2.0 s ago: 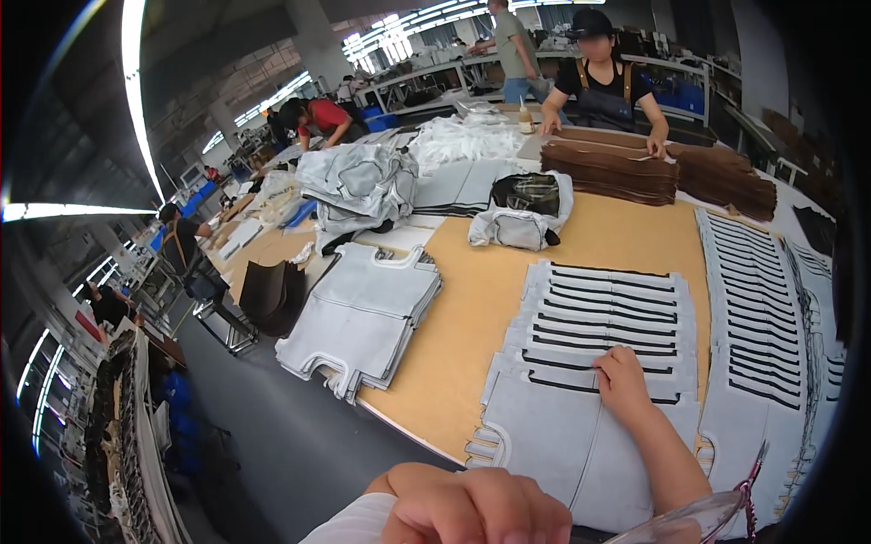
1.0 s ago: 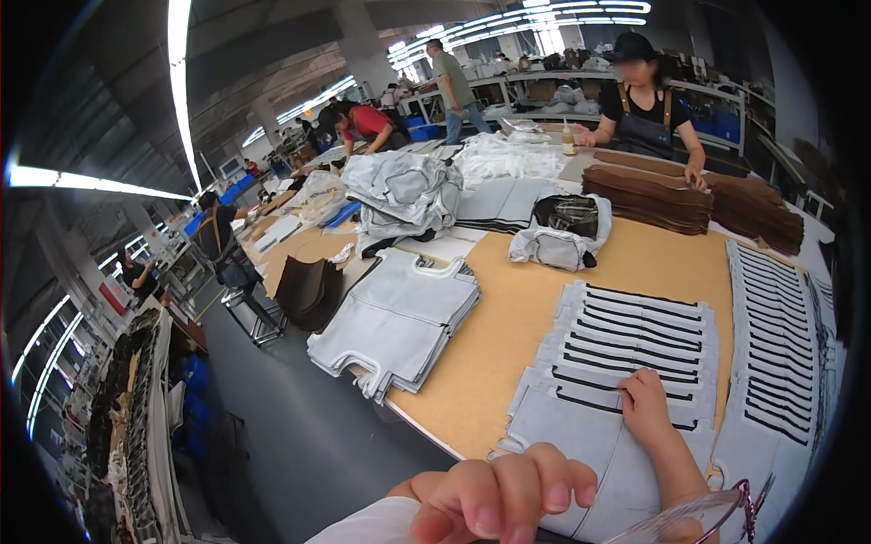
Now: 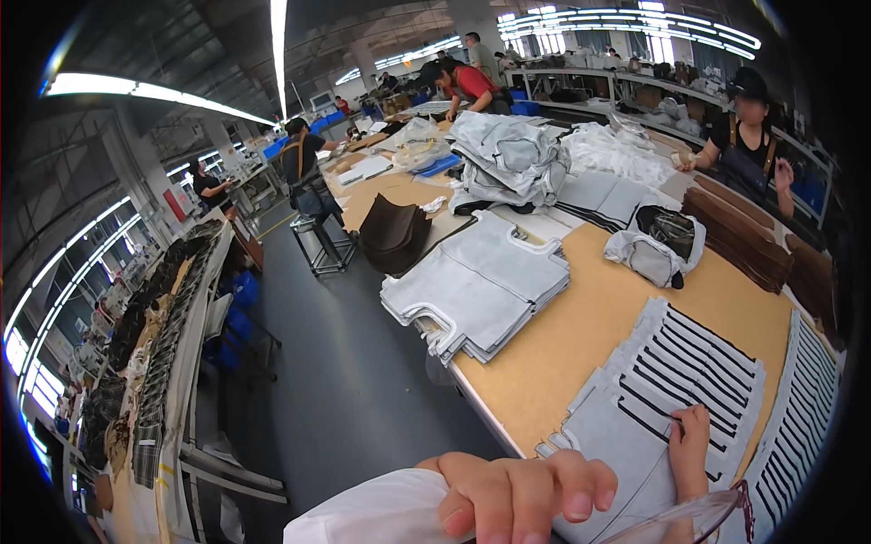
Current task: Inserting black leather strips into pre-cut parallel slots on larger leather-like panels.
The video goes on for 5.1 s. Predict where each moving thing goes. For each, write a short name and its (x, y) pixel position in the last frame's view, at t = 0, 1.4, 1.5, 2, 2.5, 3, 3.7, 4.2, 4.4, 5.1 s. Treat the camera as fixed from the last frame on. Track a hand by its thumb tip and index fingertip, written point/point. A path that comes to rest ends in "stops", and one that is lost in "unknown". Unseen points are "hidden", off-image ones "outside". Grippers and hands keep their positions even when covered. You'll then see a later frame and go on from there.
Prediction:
left hand: (460, 517)/outside outside (629, 519)/(652, 505) (648, 440)/(673, 405) (636, 434)/(650, 413) (650, 432)/(673, 423) (676, 444)/(678, 437) (671, 450)/(691, 438) (675, 451)/(697, 440) (677, 468)/(703, 453)
right hand: (676, 427)/(677, 419) (666, 425)/(672, 410) (663, 428)/(668, 417) (672, 439)/(669, 425) (672, 443)/(669, 429) (677, 436)/(681, 426) (689, 461)/(688, 450) (695, 466)/(691, 453) (700, 470)/(700, 451) (698, 485)/(703, 469)

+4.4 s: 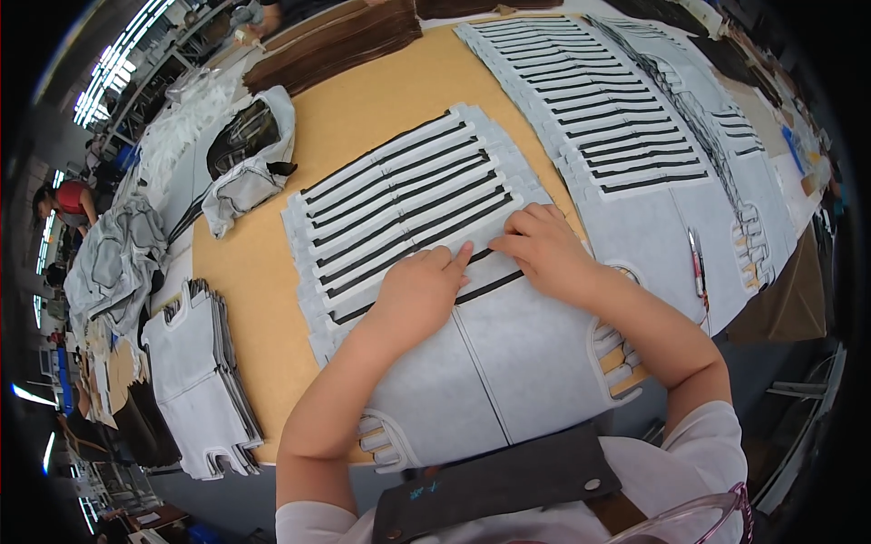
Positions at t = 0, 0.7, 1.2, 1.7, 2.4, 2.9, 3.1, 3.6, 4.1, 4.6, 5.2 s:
left hand: (468, 282)/(475, 247) (493, 285)/(499, 244) (492, 285)/(492, 254) (442, 306)/(440, 280) (390, 328)/(388, 301) (333, 302)/(327, 294) (337, 297)/(332, 293) (336, 298)/(331, 286) (340, 315)/(341, 303) (384, 309)/(363, 286) (412, 297)/(376, 263)
right hand: (517, 256)/(494, 248) (536, 268)/(520, 253) (542, 255)/(526, 238) (536, 251)/(530, 243) (449, 285)/(436, 254) (378, 287)/(378, 276) (358, 295)/(351, 287) (378, 287)/(358, 285) (413, 272)/(395, 275) (423, 269)/(395, 267) (436, 259)/(417, 262)

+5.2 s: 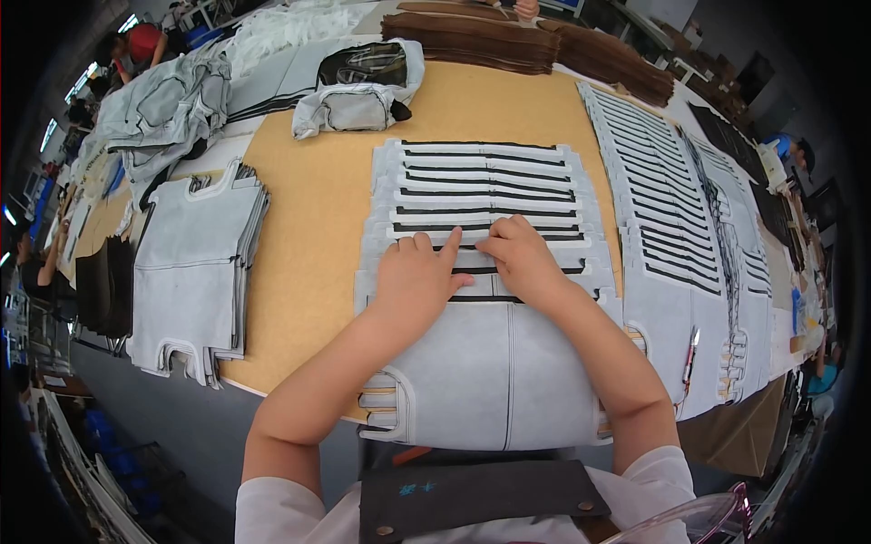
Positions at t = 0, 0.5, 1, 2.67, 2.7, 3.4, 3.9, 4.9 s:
left hand: (463, 280)/(446, 236) (463, 287)/(435, 249) (477, 264)/(470, 243) (491, 262)/(499, 244) (492, 261)/(500, 244) (507, 269)/(510, 251) (517, 273)/(525, 244) (535, 267)/(551, 250)
right hand: (498, 258)/(481, 252) (496, 263)/(461, 253) (499, 248)/(497, 240) (528, 261)/(518, 252) (530, 263)/(519, 254) (552, 263)/(534, 250) (564, 270)/(551, 253) (590, 258)/(578, 247)

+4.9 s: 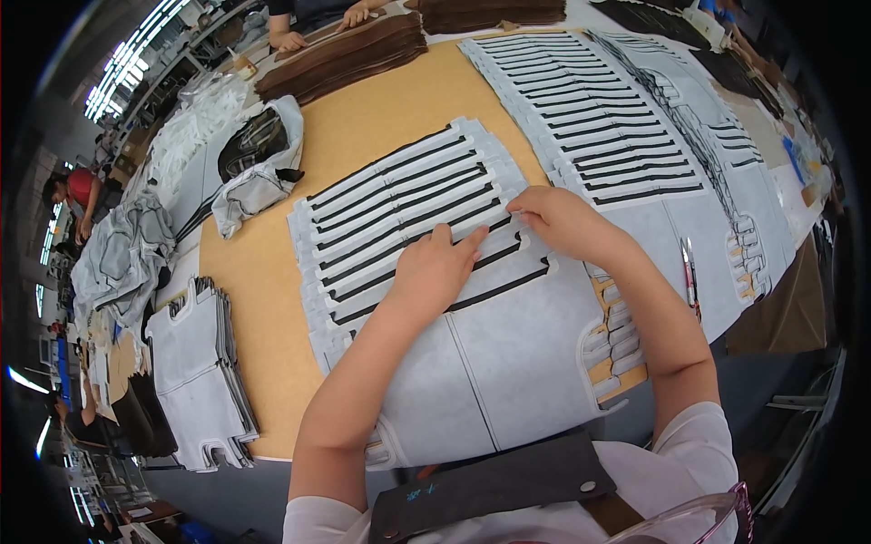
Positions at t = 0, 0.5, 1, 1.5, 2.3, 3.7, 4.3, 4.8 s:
left hand: (474, 257)/(484, 232) (439, 287)/(439, 263) (351, 317)/(346, 298) (359, 325)/(344, 297) (332, 318)/(333, 297) (378, 297)/(340, 279) (402, 293)/(370, 268) (410, 295)/(381, 266)
right hand: (527, 222)/(511, 216) (519, 261)/(494, 244) (438, 268)/(436, 245) (409, 269)/(426, 247) (363, 293)/(353, 294) (415, 255)/(398, 260) (412, 267)/(388, 266) (424, 259)/(410, 252)

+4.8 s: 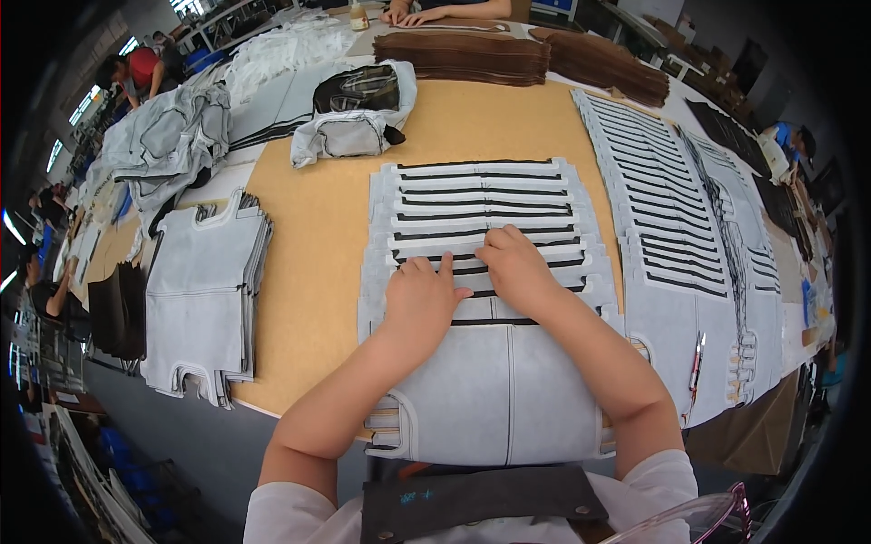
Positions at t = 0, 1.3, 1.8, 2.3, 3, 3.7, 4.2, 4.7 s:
left hand: (466, 295)/(449, 258) (495, 274)/(500, 249) (497, 269)/(502, 249) (507, 271)/(510, 251) (523, 274)/(533, 253) (529, 268)/(549, 246) (520, 272)/(539, 255) (546, 259)/(550, 249)
right hand: (491, 268)/(481, 256) (525, 267)/(513, 261) (535, 267)/(525, 257) (540, 270)/(516, 263) (568, 267)/(556, 260) (572, 256)/(563, 248) (580, 254)/(570, 249) (574, 248)/(574, 242)

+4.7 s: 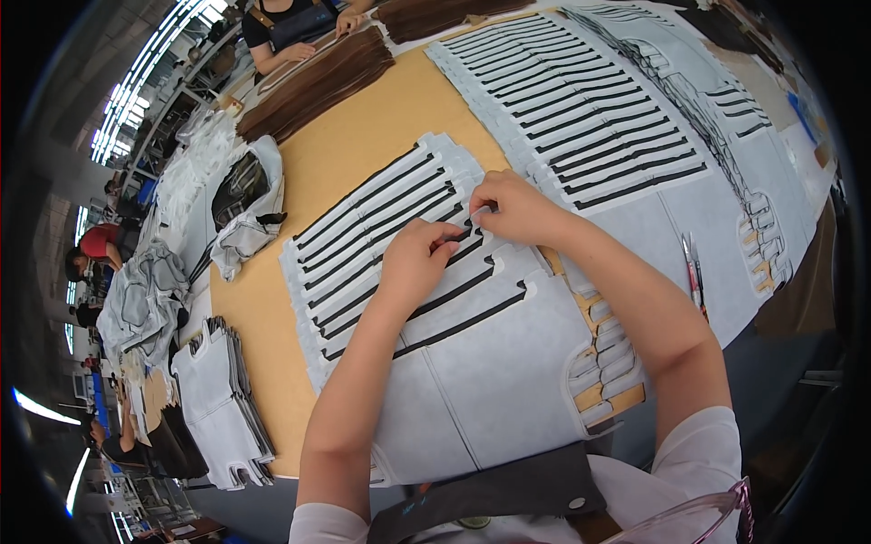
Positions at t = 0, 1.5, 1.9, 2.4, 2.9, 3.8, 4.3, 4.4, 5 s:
left hand: (455, 248)/(457, 234) (372, 346)/(364, 307) (378, 354)/(361, 310) (360, 338)/(332, 308) (358, 338)/(331, 311) (359, 317)/(336, 295) (370, 326)/(336, 302) (379, 326)/(340, 294) (387, 312)/(349, 279)
right hand: (483, 218)/(480, 211) (480, 277)/(456, 255) (410, 335)/(394, 309) (377, 287)/(381, 267) (345, 301)/(335, 299) (374, 288)/(359, 289) (386, 277)/(366, 280) (395, 276)/(377, 279) (393, 276)/(370, 281)

